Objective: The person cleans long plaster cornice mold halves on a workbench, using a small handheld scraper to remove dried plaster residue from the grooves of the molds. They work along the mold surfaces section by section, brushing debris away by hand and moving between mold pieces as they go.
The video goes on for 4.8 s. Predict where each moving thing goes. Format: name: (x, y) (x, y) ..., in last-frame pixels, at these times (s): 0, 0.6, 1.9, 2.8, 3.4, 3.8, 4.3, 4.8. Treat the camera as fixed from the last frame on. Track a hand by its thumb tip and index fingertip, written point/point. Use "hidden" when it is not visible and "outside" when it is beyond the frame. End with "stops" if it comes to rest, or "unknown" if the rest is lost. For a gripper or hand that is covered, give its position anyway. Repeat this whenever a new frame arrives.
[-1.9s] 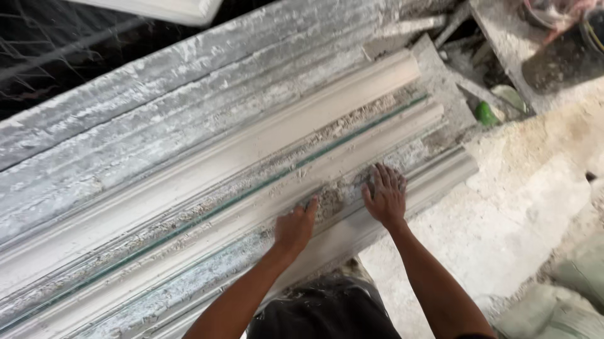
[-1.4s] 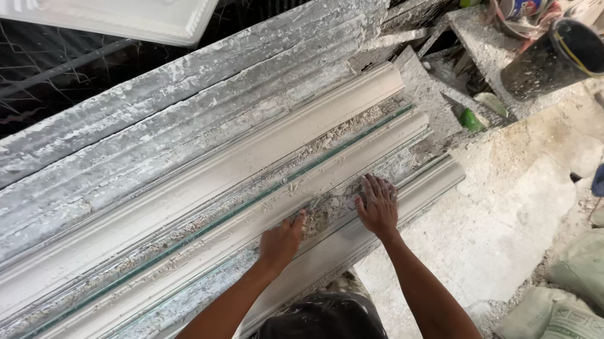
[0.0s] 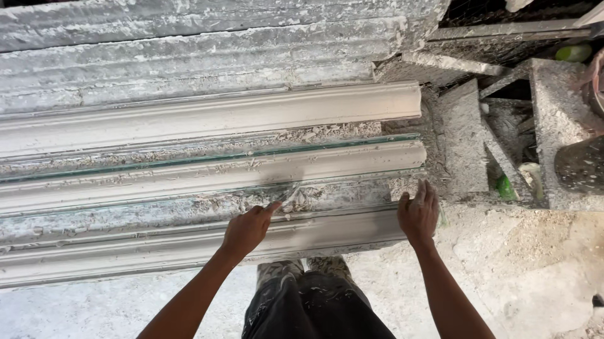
small handheld scraper: (283, 199) (289, 199) (366, 198) (313, 195) (235, 252) (159, 320) outside outside
left hand: (267, 218)/(274, 205) (278, 215)/(285, 209) (373, 208)/(375, 199) (317, 201)/(302, 182) (250, 269)/(234, 263) (177, 322)/(167, 323) outside outside
right hand: (404, 192)/(421, 178) (411, 197)/(428, 185) (437, 187)/(435, 185) (424, 132)/(402, 129) (380, 138)/(379, 137) (200, 246)/(196, 234) outside/(68, 315) outside

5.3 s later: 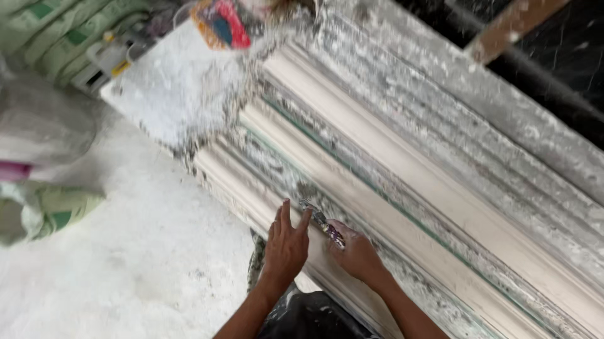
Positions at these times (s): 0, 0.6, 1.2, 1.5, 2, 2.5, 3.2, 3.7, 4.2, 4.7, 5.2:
small handheld scraper: (323, 223) (310, 198) (256, 157) (260, 149) (315, 218) (301, 265) (271, 149) (262, 138) (293, 164) (320, 185) (354, 215)
left hand: (302, 234)/(307, 208) (295, 197)/(298, 188) (243, 160)/(248, 153) (252, 174)/(255, 172) (324, 233)/(325, 233) (287, 261)/(296, 256) (253, 141)/(272, 138) (245, 128)/(260, 132) (283, 152)/(293, 157) (307, 173)/(319, 180) (343, 205)/(348, 209)
right hand: (330, 242)/(331, 218) (309, 207)/(310, 189) (259, 170)/(260, 158) (257, 173)/(271, 161) (342, 290)/(335, 289) (319, 315)/(312, 309) (327, 226)/(349, 232) (321, 220)/(343, 224) (318, 220)/(337, 224) (320, 221)/(336, 221) (397, 291)/(411, 291)

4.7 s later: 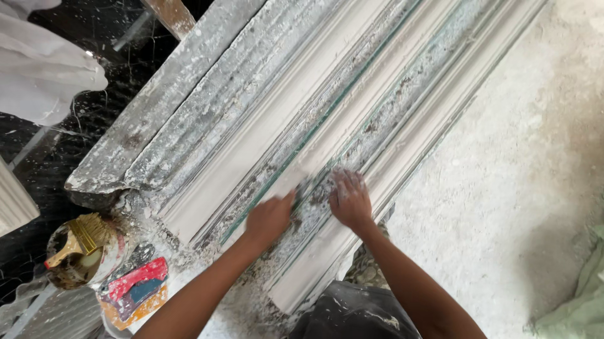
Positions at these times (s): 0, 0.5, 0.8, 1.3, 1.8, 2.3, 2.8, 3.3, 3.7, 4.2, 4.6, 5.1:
small handheld scraper: (298, 191) (326, 157) (295, 193) (333, 151) (341, 141) (344, 140) (383, 91) (348, 131) (340, 144) (355, 127) (353, 137) (373, 103)
left hand: (287, 205)/(293, 192) (317, 168)/(320, 162) (287, 207)/(293, 192) (316, 172)/(318, 159) (334, 154)/(338, 142) (331, 157)/(334, 144) (368, 112)/(378, 94) (338, 149)/(343, 132) (332, 162)/(331, 148) (346, 145)/(354, 126) (348, 156)/(350, 136) (362, 125)/(369, 104)
right hand: (334, 190)/(333, 175) (395, 117)/(394, 104) (386, 113)/(390, 95) (395, 113)/(393, 93) (398, 111)/(398, 92) (396, 113)/(398, 97) (416, 101)/(415, 81) (440, 56)/(443, 38) (445, 53)/(445, 35) stops

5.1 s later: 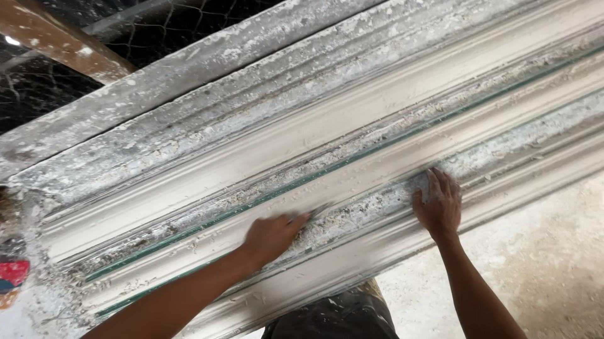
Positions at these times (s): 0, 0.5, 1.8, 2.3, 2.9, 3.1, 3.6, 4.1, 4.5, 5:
small handheld scraper: (313, 213) (365, 190) (397, 174) (326, 200) (370, 186) (341, 212) (436, 162) (516, 119) (435, 155) (455, 146)
left hand: (290, 230)/(307, 213) (336, 206)/(351, 194) (376, 187)/(393, 169) (313, 213)/(322, 200) (356, 197)/(367, 183) (325, 229)/(340, 205) (413, 175)/(420, 164) (501, 128)/(501, 124) (424, 167)/(429, 153) (438, 158)/(444, 147)
right hand: (420, 189)/(430, 170) (420, 191)/(429, 172) (417, 187)/(432, 171) (490, 152)/(501, 133) (489, 156)/(499, 136) (490, 154)/(503, 134) (495, 157)/(506, 137) (507, 155)/(516, 140) (582, 142)/(584, 132) outside

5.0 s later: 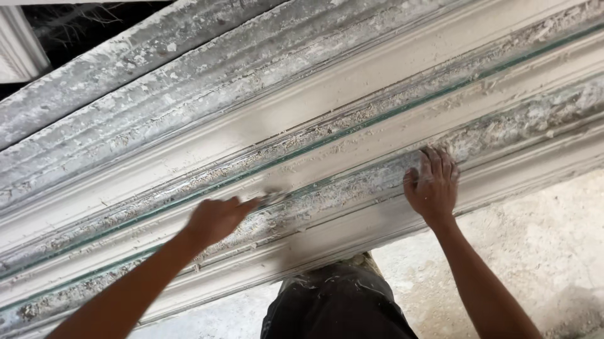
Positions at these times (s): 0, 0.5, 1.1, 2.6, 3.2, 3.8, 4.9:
small handheld scraper: (267, 200) (350, 165) (385, 152) (391, 151) (401, 144) (407, 140) (404, 153)
left hand: (240, 214)/(254, 201) (325, 172)/(340, 164) (359, 160)/(372, 152) (373, 165)/(386, 152) (372, 167)/(392, 149) (393, 146)/(398, 138) (398, 168)/(398, 148)
right hand: (413, 171)/(422, 152) (415, 170)/(424, 150) (418, 169)/(429, 151) (507, 130)/(523, 107) (518, 128)/(533, 107) (520, 128)/(538, 102) (522, 132)/(536, 110)

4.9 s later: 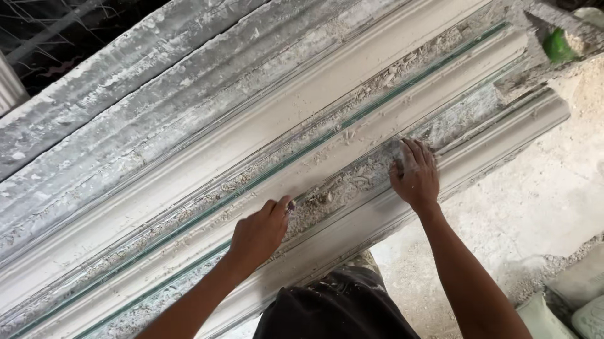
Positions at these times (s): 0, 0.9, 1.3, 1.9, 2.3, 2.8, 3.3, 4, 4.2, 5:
small handheld scraper: (290, 205) (297, 221) (269, 212) (291, 216) (303, 202) (341, 179) (350, 174) (380, 123) (375, 131) (377, 136)
left hand: (285, 222)/(284, 201) (299, 252)/(298, 229) (277, 223)/(274, 207) (282, 239)/(289, 222) (303, 213)/(309, 200) (341, 189)/(353, 175) (350, 184)/(346, 171) (365, 128)/(366, 131) (360, 139)/(364, 132) (364, 151)/(368, 140)
right hand: (396, 163)/(404, 142) (393, 161)/(399, 138) (394, 147)/(400, 121) (400, 144)/(403, 119) (412, 140)/(417, 116) (429, 137)/(437, 114) (436, 130)/(440, 109) (434, 131)/(439, 106) (448, 127)/(453, 104) (451, 122)/(457, 97)

